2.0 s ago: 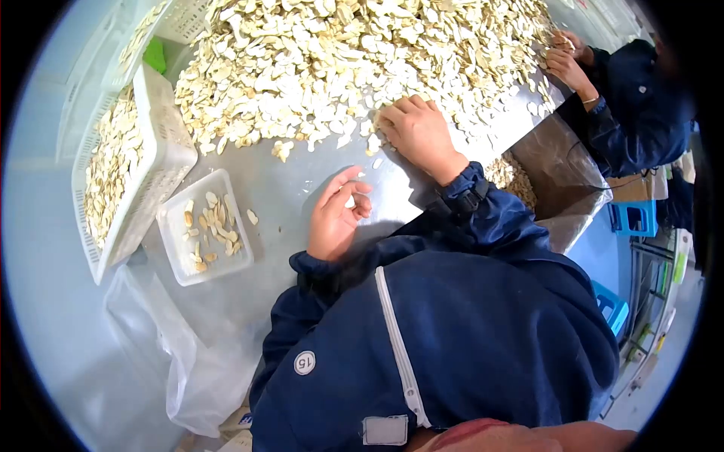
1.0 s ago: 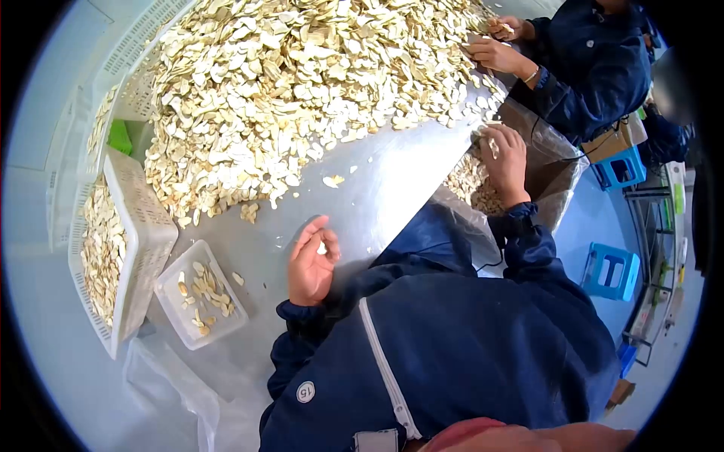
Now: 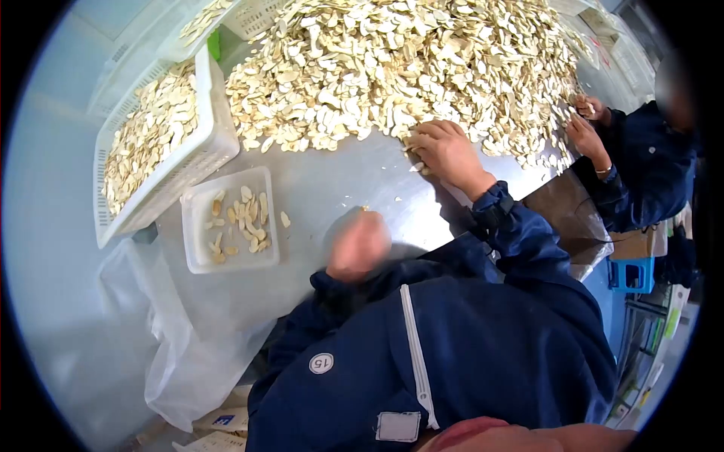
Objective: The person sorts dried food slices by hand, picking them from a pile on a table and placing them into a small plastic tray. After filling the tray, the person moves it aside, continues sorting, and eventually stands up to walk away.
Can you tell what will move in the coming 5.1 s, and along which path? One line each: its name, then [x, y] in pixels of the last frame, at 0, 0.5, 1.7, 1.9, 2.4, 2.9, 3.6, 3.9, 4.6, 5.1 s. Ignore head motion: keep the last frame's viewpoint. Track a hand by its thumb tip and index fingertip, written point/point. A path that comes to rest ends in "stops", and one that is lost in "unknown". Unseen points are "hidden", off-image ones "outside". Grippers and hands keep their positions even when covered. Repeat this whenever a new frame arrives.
left hand: [362, 217]/[376, 220] [376, 194]/[386, 196] [380, 194]/[392, 197] [380, 196]/[391, 196] [381, 192]/[394, 193] [380, 192]/[399, 186] [381, 191]/[391, 192] [379, 194]/[390, 197] [391, 190]/[402, 192] [394, 189]/[413, 190]
right hand: [422, 152]/[412, 142] [407, 146]/[405, 132] [431, 142]/[429, 122] [435, 148]/[432, 129] [457, 142]/[454, 127] [447, 171]/[444, 160] [443, 195]/[444, 191] [441, 195]/[442, 191] [457, 155]/[461, 144] [465, 170]/[462, 161]

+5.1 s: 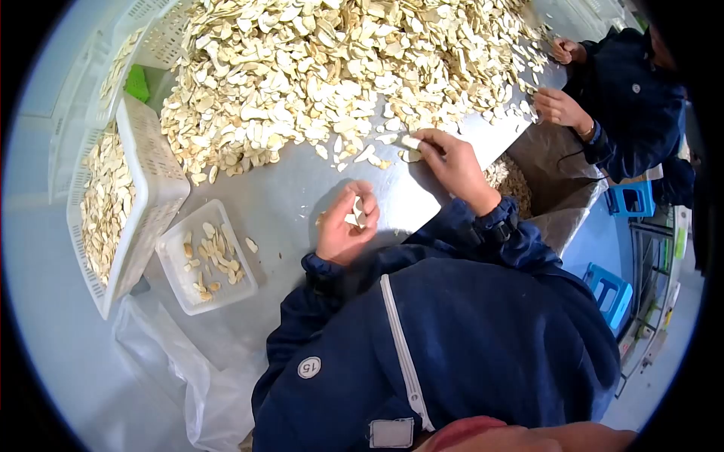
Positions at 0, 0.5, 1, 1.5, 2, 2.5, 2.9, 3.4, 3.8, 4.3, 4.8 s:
left hand: [346, 191]/[367, 186] [353, 191]/[370, 189] [359, 198]/[369, 188] [356, 197]/[367, 188] [353, 194]/[362, 199] [351, 196]/[361, 198] [347, 198]/[359, 199] [338, 189]/[371, 183] [350, 194]/[369, 191] [349, 196]/[365, 195] [345, 190]/[370, 184]
right hand: [422, 147]/[417, 136] [445, 142]/[437, 132] [449, 119]/[447, 107] [493, 123]/[481, 110] [425, 119]/[417, 110] [412, 130]/[394, 125] [372, 125]/[373, 116] [391, 160]/[383, 155] [404, 154]/[398, 137] [391, 155]/[391, 139] [392, 168]/[393, 154]

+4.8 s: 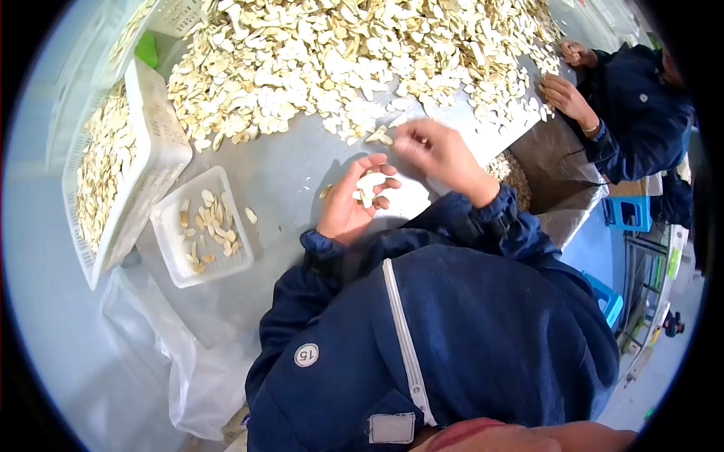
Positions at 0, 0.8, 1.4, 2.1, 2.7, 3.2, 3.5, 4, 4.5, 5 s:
left hand: [355, 163]/[381, 159] [356, 170]/[375, 163] [356, 169]/[376, 163] [361, 168]/[381, 163] [362, 169]/[381, 168] [367, 172]/[380, 182] [365, 170]/[379, 179] [360, 166]/[380, 173] [357, 166]/[376, 162] [362, 168]/[376, 162]
right hand: [405, 143]/[406, 130] [425, 137]/[422, 125] [429, 117]/[427, 106] [443, 106]/[439, 95] [447, 101]/[443, 89] [434, 122]/[424, 116] [384, 92]/[374, 82] [398, 99]/[398, 92] [349, 83]/[336, 75] [424, 96]/[407, 81]

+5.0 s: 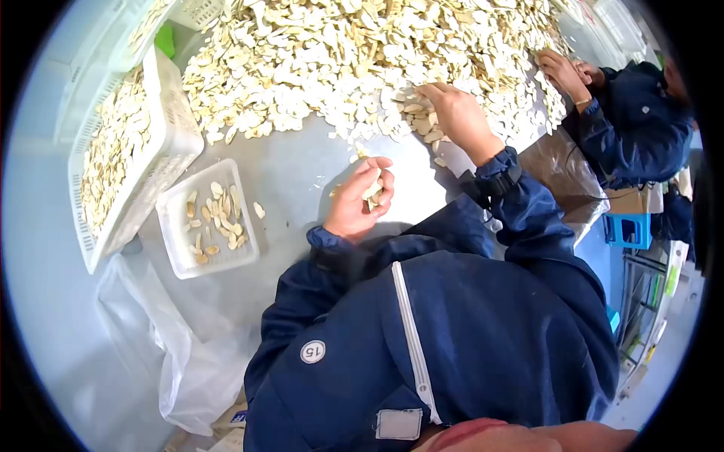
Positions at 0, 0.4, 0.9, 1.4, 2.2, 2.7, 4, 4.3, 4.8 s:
left hand: [373, 169]/[387, 164] [377, 170]/[393, 167] [361, 164]/[391, 150] [356, 162]/[377, 156] [300, 260]/[294, 240] [304, 262]/[307, 243] [324, 268]/[336, 250] [323, 272]/[336, 257] [322, 273]/[334, 257]
right hand: [436, 103]/[421, 88] [444, 110]/[436, 101] [430, 116]/[424, 110] [448, 127]/[438, 112] [431, 187]/[412, 182] [431, 183]/[406, 177] [407, 224]/[400, 203] [406, 249]/[405, 197] [395, 244]/[398, 194]

